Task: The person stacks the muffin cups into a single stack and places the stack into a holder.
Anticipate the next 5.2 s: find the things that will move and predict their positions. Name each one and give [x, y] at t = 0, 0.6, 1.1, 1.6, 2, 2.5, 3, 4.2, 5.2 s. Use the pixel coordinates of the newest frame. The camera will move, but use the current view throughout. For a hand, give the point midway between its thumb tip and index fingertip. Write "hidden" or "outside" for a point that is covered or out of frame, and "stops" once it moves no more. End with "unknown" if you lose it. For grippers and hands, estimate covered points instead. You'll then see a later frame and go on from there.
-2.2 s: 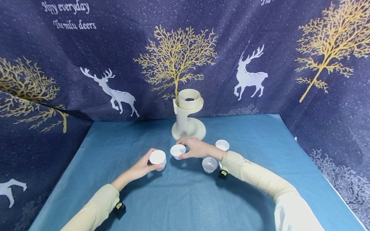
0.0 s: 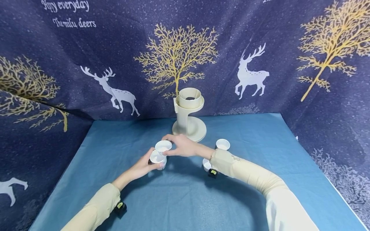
white paper muffin cup: [164, 148] [155, 152] [157, 155] stops
right hand: [161, 148] [153, 153] [155, 157] [156, 159] [156, 158] [157, 157] [163, 151] [182, 145] [197, 137]

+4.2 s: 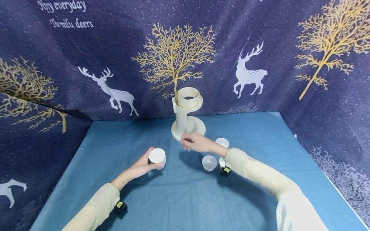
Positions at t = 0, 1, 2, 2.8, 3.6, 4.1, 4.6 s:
right hand: [181, 144] [196, 137] [211, 135] [217, 140] [219, 144] [219, 144] [216, 144]

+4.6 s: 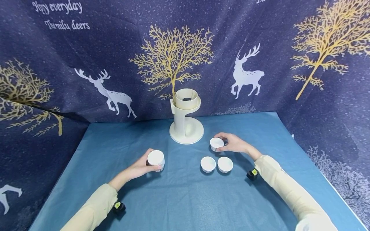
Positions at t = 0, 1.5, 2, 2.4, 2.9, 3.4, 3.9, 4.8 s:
white paper muffin cup: [217, 144] [209, 147] [206, 148] [204, 148] [200, 150] [196, 151] [194, 153] [187, 153]
right hand: [214, 145] [206, 147] [204, 148] [202, 149] [198, 150] [194, 151] [191, 153] [185, 155]

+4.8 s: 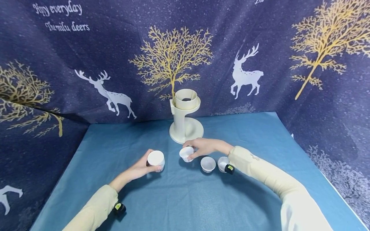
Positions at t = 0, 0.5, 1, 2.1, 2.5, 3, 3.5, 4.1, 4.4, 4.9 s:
white paper muffin cup: [187, 153] [181, 154] [175, 154] [169, 153] [166, 151] [160, 153] [156, 156] stops
right hand: [184, 155] [179, 156] [174, 156] [167, 156] [164, 154] [157, 157] [152, 158] [152, 159] stops

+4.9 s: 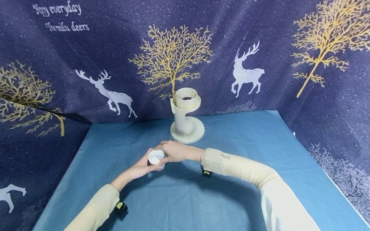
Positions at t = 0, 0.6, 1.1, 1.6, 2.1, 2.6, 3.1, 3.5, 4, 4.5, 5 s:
right hand: [154, 160] [154, 159] [159, 159] [167, 158] [175, 156] [183, 154] [193, 152] [199, 151] [208, 148] [209, 155] [209, 164]

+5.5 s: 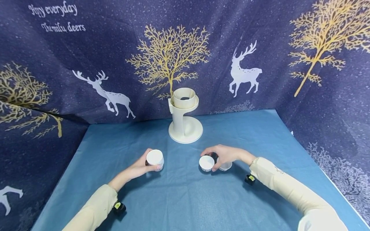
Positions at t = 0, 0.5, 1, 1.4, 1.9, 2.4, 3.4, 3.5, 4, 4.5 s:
white paper muffin cup: [206, 163] [206, 163] [206, 163] [206, 164] [203, 162] [200, 161] [198, 162] [197, 162] [196, 161] [193, 159]
right hand: [206, 164] [205, 165] [205, 166] [204, 166] [201, 165] [198, 163] [195, 164] [195, 164] [194, 163] [192, 162]

